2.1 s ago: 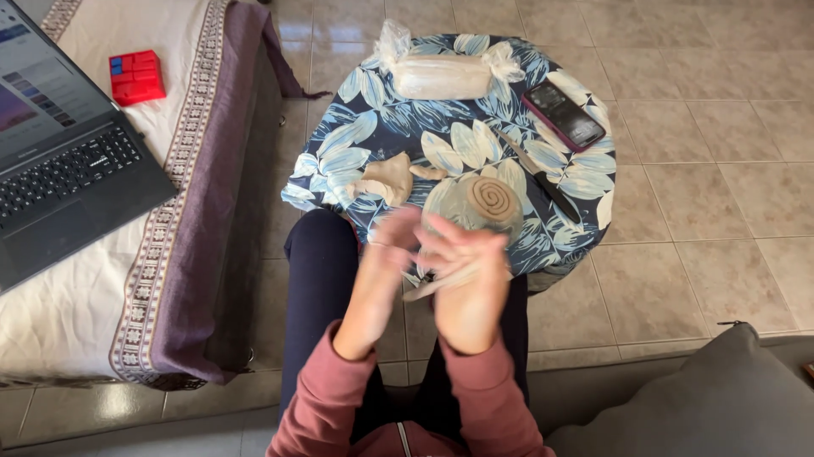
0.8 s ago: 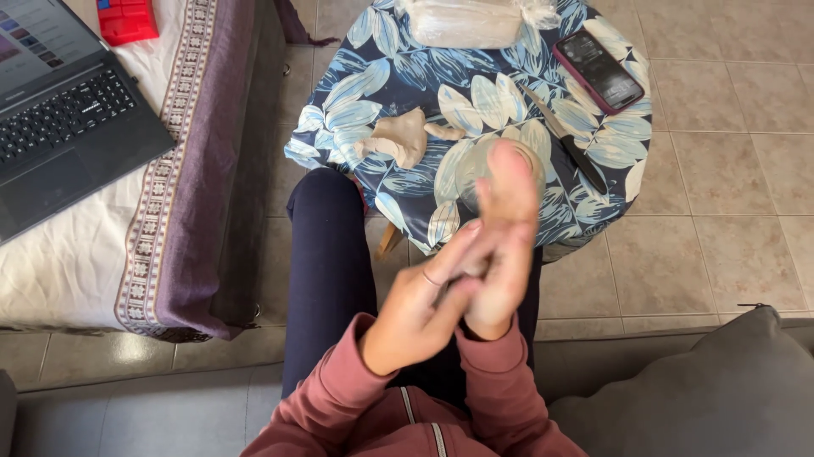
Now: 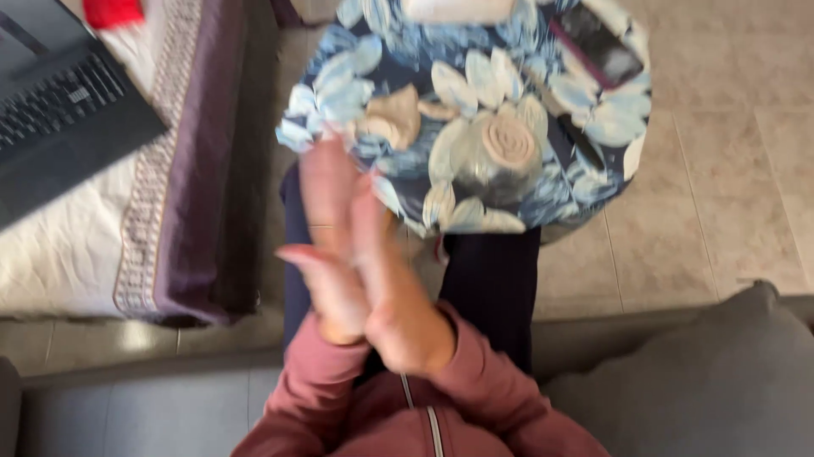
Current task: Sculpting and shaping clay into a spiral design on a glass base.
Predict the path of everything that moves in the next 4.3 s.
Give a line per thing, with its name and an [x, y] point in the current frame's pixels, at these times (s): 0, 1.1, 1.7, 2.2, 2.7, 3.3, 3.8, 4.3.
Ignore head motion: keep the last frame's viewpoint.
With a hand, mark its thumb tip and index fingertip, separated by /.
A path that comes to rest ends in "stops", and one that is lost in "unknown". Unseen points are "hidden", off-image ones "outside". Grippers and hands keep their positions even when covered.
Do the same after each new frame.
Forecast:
thin rolled clay rope: hidden [280, 260] [518, 259] [332, 253] [439, 213] [509, 215] [651, 239] [517, 179]
left hand: [293, 257]/[324, 156] [201, 212]/[248, 139] [490, 336]/[514, 237] [263, 197]/[302, 112] [406, 203]/[425, 178] [459, 240]/[458, 215] [418, 200]/[427, 178] [495, 134]/[513, 119]
right hand: [383, 322]/[356, 203] [336, 319]/[304, 246] [608, 223]/[585, 126] [343, 294]/[320, 218] [477, 194]/[463, 182] [567, 205]/[539, 183] [705, 241]/[649, 235] [520, 181]/[516, 187]

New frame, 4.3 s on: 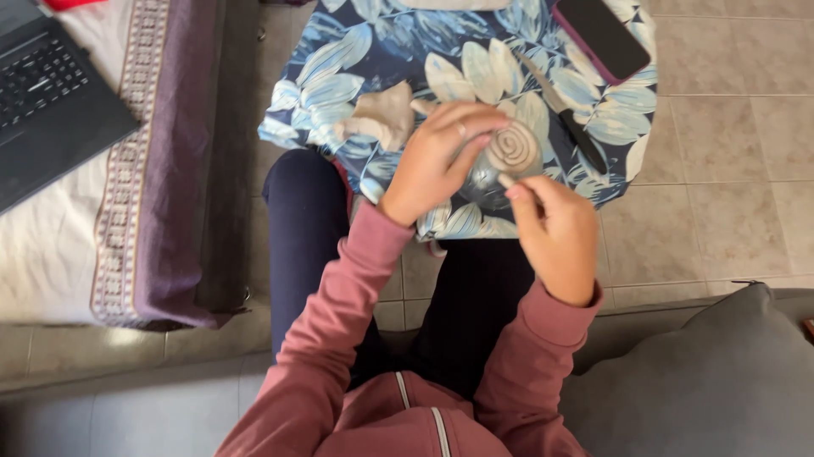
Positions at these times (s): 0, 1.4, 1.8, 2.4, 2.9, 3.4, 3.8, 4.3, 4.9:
thin rolled clay rope: [511, 184] [527, 121] [545, 146] [558, 150] [541, 186] [540, 196] [505, 217] [502, 201] [469, 174]
left hand: [487, 134]/[508, 118] [512, 183]/[512, 117] [511, 185]/[512, 118] [511, 182]/[514, 115] [513, 180]/[508, 103] [482, 139]/[495, 99] [495, 235]/[499, 190] [470, 213]/[485, 200] [446, 172]/[456, 153]
right hand: [514, 187]/[510, 192] [536, 116]/[525, 110] [541, 159]/[554, 120] [562, 172]/[564, 154] [540, 194]/[534, 176] [535, 204]/[533, 173] [510, 191]/[511, 171] [549, 195]/[540, 170] [505, 176]/[542, 140]

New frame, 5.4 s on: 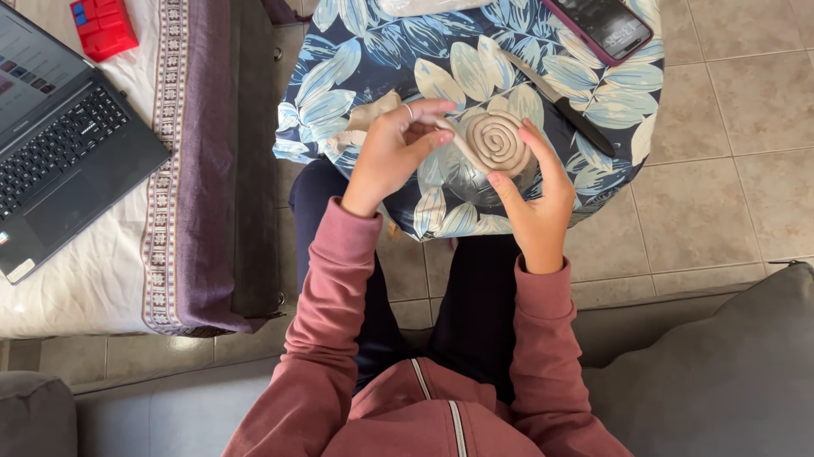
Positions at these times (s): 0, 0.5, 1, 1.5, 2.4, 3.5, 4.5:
left hand: [453, 138]/[454, 110] [452, 136]/[443, 110] [453, 122]/[441, 100] [461, 117]/[454, 99] [478, 149]/[477, 94] [490, 169]/[469, 89] [492, 168]/[483, 105]
right hand: [489, 168]/[521, 129] [518, 161]/[519, 127] [511, 161]/[515, 127] [506, 166]/[514, 129] [489, 169]/[515, 118] [503, 136]/[498, 96] [513, 124]/[495, 100]

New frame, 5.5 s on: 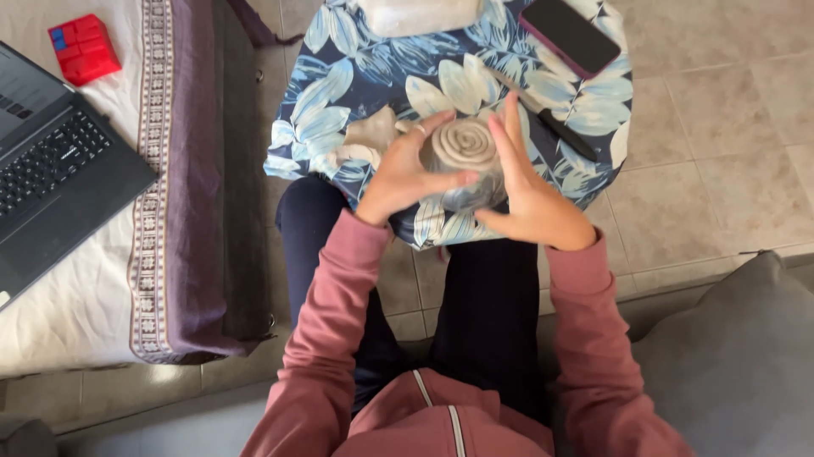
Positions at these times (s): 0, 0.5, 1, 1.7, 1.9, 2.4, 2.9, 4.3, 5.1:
clear glass bowl: [462, 164] [488, 136] [488, 163] [481, 158] [479, 157] [476, 154] [475, 156] [478, 178] [460, 182]
clay spiral disc: [466, 142] [469, 105] [477, 155] [473, 173] [472, 171] [468, 169] [468, 171] [468, 154] [470, 162]
left hand: [474, 186]/[454, 117] [465, 142]/[460, 104] [462, 168]/[466, 145] [441, 135]/[430, 154] [435, 135]/[428, 148] [434, 133]/[428, 145] [437, 135]/[428, 150] [467, 191]/[471, 170] [449, 231]/[461, 167]
right hand: [472, 209]/[487, 114] [514, 112]/[496, 79] [511, 122]/[509, 118] [509, 125]/[499, 117] [511, 132]/[501, 129] [510, 131]/[512, 135] [510, 135]/[509, 138] [523, 180]/[514, 156] [517, 195]/[501, 159]

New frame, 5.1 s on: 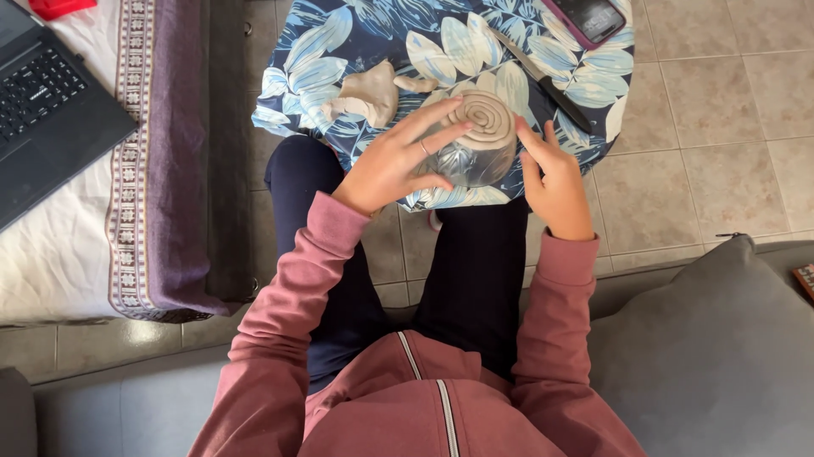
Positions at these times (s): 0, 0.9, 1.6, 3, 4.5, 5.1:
left hand: [453, 193]/[472, 124] [480, 165]/[480, 116] [472, 151]/[476, 129] [485, 177]/[494, 115] [492, 168]/[498, 116] [501, 154]/[466, 74]
right hand: [526, 159]/[514, 120] [477, 168]/[490, 108] [488, 153]/[488, 105] [514, 154]/[505, 129] [507, 175]/[514, 130] [504, 169]/[501, 132]

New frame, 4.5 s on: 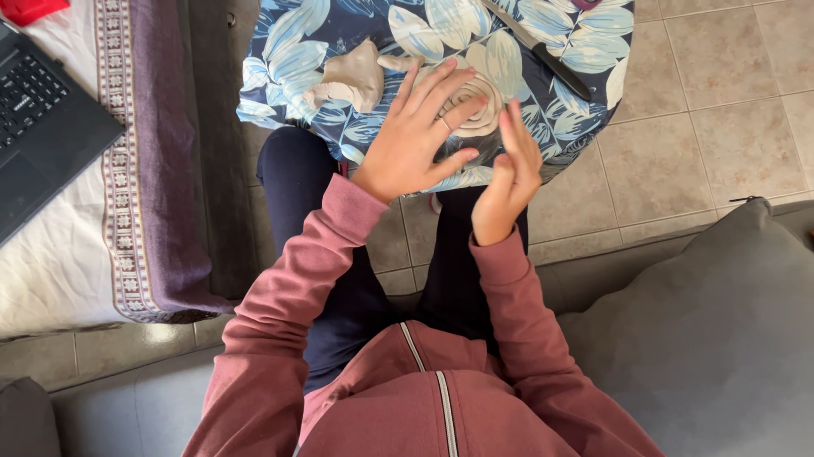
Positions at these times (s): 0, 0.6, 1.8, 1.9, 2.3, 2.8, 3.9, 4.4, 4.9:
left hand: [480, 152]/[483, 97] [490, 136]/[445, 54] [492, 146]/[431, 59] [486, 155]/[432, 59] [458, 156]/[453, 78] [442, 144]/[457, 82] [481, 140]/[410, 60] [487, 138]/[430, 48] [460, 143]/[447, 72]
right hand: [496, 159]/[501, 110] [492, 152]/[486, 113] [485, 159]/[466, 138] [492, 154]/[481, 128] [468, 154]/[485, 97] [473, 156]/[502, 82] [447, 139]/[424, 124] [475, 143]/[447, 133] [464, 153]/[462, 97]

